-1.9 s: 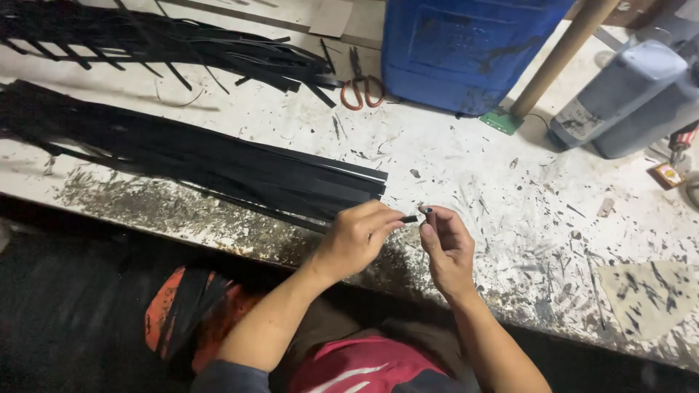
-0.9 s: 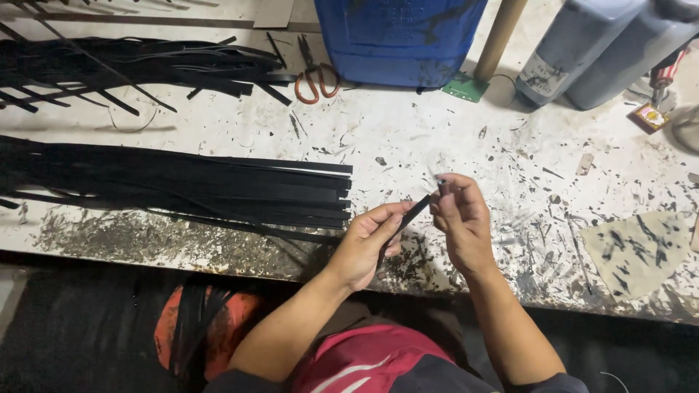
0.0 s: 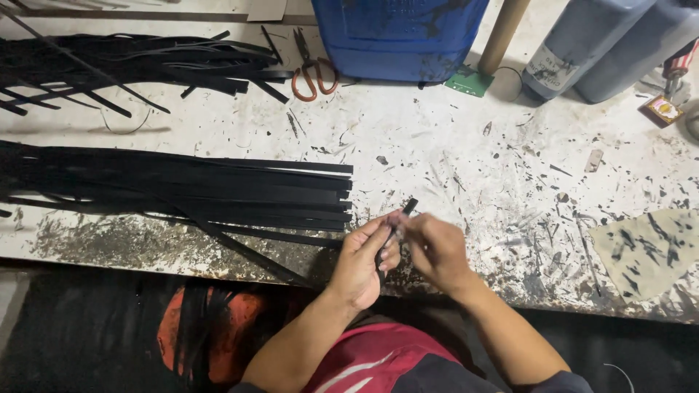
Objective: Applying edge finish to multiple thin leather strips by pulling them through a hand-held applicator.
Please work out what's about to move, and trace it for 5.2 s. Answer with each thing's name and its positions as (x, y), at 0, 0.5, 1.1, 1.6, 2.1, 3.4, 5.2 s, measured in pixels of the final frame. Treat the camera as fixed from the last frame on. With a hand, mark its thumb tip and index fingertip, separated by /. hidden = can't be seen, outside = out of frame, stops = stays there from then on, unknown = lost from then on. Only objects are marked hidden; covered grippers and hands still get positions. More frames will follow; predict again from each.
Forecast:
thin black leather strip: (390, 236) (383, 225) (379, 226) (371, 249) (376, 251) (387, 226) (286, 282)
small reddish-brown applicator: (415, 238) (420, 233) (416, 236) (437, 196) (424, 206) (415, 214) (405, 157)
left hand: (390, 226)/(404, 211) (378, 222)/(391, 209) (372, 222)/(385, 211) (376, 229)/(392, 217) (384, 224)/(400, 214) (387, 223)/(400, 208) outside
right hand: (407, 229)/(404, 237) (402, 222)/(399, 225) (400, 226)/(392, 229) (424, 185)/(417, 184) (409, 199)/(400, 192) (399, 206)/(388, 201) (407, 153)/(400, 151)

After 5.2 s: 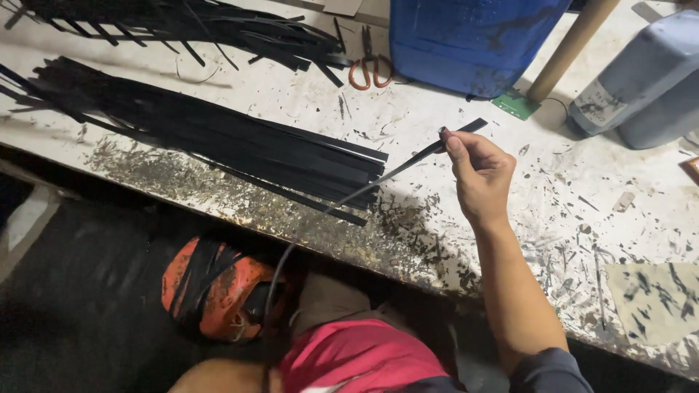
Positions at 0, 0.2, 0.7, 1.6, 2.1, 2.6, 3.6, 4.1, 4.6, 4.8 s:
thin black leather strip: (311, 226) (352, 233) (382, 210) (392, 242) (387, 240) (400, 210) (381, 250) stops
small reddish-brown applicator: (446, 136) (498, 126) (503, 141) (438, 195) (441, 188) (443, 162) (450, 162) (446, 161) (455, 172) (421, 196)
left hand: outside (315, 369)/(372, 339) (433, 178)/(455, 179) (420, 190)/(433, 186) (413, 196)/(427, 184) (411, 188)/(424, 167) (411, 197)/(425, 186) stops
right hand: (449, 133)/(442, 131) (503, 124)/(496, 121) (508, 139)/(502, 136) (430, 182)/(423, 172) (424, 175)/(416, 166) (440, 160)/(435, 152) (433, 172)/(425, 166) (433, 170)/(425, 162) (438, 170)/(431, 162) (415, 184)/(408, 178)

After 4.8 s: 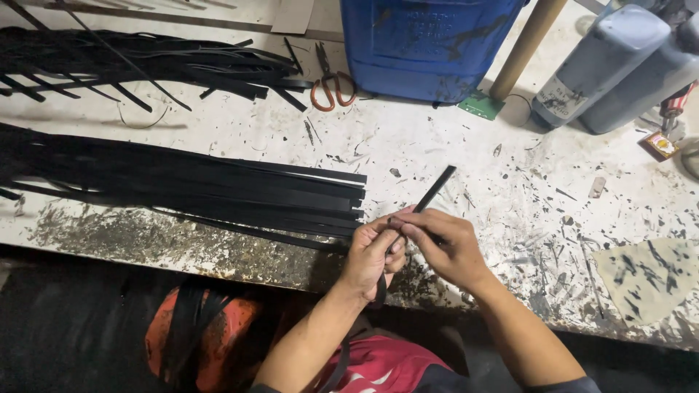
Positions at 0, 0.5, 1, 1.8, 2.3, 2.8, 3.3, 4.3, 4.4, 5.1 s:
thin black leather strip: (381, 286) (380, 284) (380, 282) (392, 285) (390, 285) (392, 284) (393, 287) (394, 280) (395, 277) (391, 286)
small reddish-brown applicator: (413, 228) (407, 235) (422, 229) (442, 200) (438, 204) (412, 233) (423, 203) (426, 191) (438, 182) (441, 193)
left hand: (401, 224)/(412, 216) (399, 226)/(412, 212) (398, 220)/(414, 201) (406, 231)/(419, 217) (402, 228)/(414, 210) (404, 228)/(417, 224) (403, 232)/(415, 217) (404, 233)/(416, 214) (406, 237)/(418, 217) (400, 231)/(412, 218)
right hand: (404, 217)/(396, 211) (398, 222)/(389, 219) (405, 221)/(400, 214) (427, 201)/(417, 198) (435, 203)/(426, 196) (411, 222)/(402, 212) (424, 200)/(415, 192) (429, 191)/(425, 194) (435, 181)/(431, 184) (434, 197)/(427, 190)

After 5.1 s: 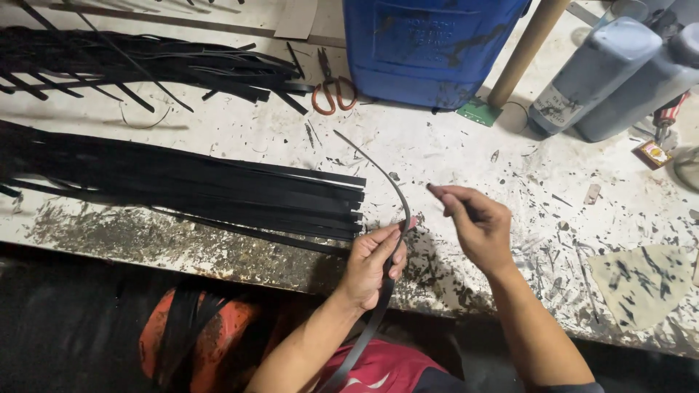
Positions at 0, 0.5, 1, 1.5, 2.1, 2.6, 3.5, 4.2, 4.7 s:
thin black leather strip: (388, 286) (387, 287) (389, 291) (387, 291) (388, 285) (381, 272) (374, 273) stops
small reddish-brown applicator: (439, 194) (425, 229) (409, 242) (413, 237) (411, 202) (421, 202) (397, 238) (433, 203) (420, 244)
right hand: (432, 199)/(425, 191) (416, 221)/(407, 208) (409, 231)/(399, 222) (398, 223)/(391, 214) (417, 204)/(408, 198) (420, 204)/(409, 198) (404, 236)/(394, 223) (429, 214)/(419, 205) (406, 237)/(395, 227)

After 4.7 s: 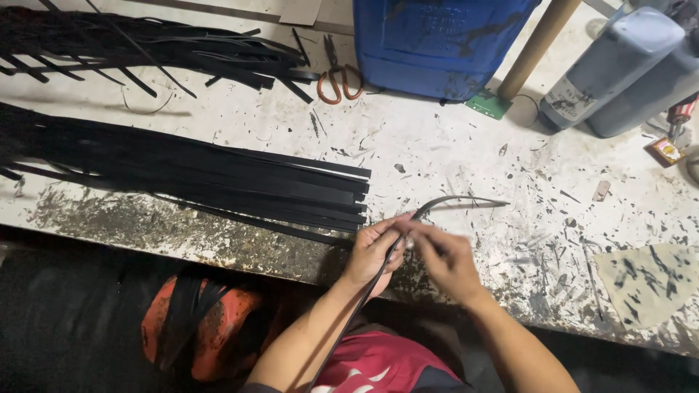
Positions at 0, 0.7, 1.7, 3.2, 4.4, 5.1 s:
thin black leather strip: (381, 269) (378, 267) (387, 263) (397, 264) (390, 263) (387, 257)
small reddish-brown applicator: (426, 237) (414, 240) (429, 239) (445, 186) (413, 241) (435, 210)
left hand: (402, 224)/(412, 214) (402, 220)/(411, 211) (430, 210)/(435, 199) (419, 221)/(426, 211) (417, 211)/(424, 207) (417, 206)/(424, 205)
right hand: (412, 230)/(401, 219) (403, 249)/(391, 234) (426, 252)/(407, 234) (443, 185)/(437, 180) (416, 239)/(411, 230) (427, 222)/(419, 210)

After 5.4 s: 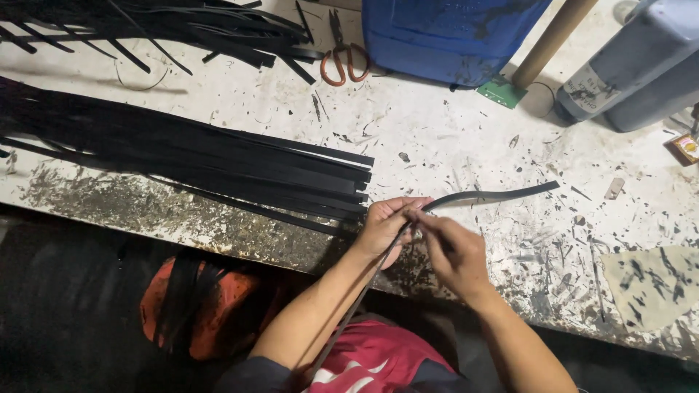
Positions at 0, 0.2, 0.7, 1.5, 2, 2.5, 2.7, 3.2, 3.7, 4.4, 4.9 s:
thin black leather strip: (386, 255) (386, 255) (393, 257) (386, 259) (387, 255) (388, 252) (387, 252) (386, 253) (389, 257) (400, 253) (392, 257)
small reddish-brown applicator: (426, 226) (385, 275) (385, 291) (409, 247) (434, 232) (426, 229) (447, 200) (451, 204) (421, 233) (497, 125) (428, 248)
left hand: (421, 201)/(428, 199) (422, 212)/(431, 207) (431, 218)/(438, 213) (423, 210)/(428, 205) (422, 209)/(425, 209) (419, 209)/(426, 208) (419, 206)/(427, 203) (418, 210)/(424, 207) (426, 201)/(430, 198) (421, 219)/(423, 232) (417, 208)/(420, 223)
right hand: (420, 239)/(411, 229) (399, 275)/(383, 261) (383, 292)/(371, 285) (409, 265)/(394, 250) (426, 227)/(417, 216) (424, 224)/(415, 216) (440, 210)/(431, 201) (444, 202)/(438, 192) (401, 234)/(418, 256) (483, 132)/(484, 150) (414, 238)/(413, 233)

